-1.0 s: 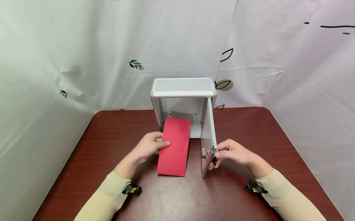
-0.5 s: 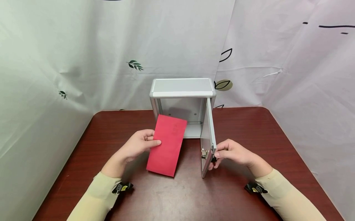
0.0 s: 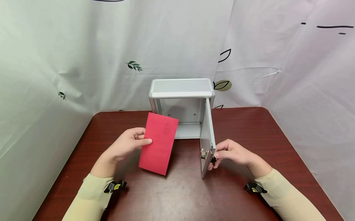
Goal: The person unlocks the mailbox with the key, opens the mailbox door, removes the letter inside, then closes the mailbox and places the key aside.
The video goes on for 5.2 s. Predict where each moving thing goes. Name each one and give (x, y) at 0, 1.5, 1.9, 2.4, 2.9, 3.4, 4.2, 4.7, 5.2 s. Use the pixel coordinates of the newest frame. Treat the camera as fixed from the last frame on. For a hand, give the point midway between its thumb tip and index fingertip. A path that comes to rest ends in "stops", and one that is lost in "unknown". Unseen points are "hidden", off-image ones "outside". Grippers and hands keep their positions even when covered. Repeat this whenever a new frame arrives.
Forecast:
red envelope: (159, 144) (133, 128) (126, 120) (130, 122) (129, 132) (126, 133) (118, 133) stops
left hand: (148, 142) (123, 127) (116, 121) (121, 124) (120, 138) (116, 142) (129, 125) (141, 107) (152, 115)

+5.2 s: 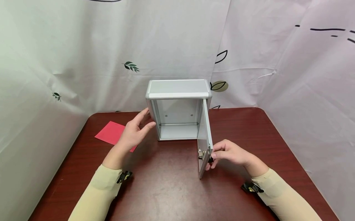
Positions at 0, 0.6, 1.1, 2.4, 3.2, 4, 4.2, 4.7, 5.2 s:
silver mailbox door with red characters: (204, 137) (201, 137) (192, 135) (181, 126) (178, 121) (180, 119) stops
small black-headed key: (211, 160) (205, 159) (189, 157) (168, 141) (164, 131) (164, 128) (164, 128) (164, 127) (166, 125)
right hand: (207, 161) (204, 162) (187, 160) (164, 144) (159, 133) (159, 129) stops

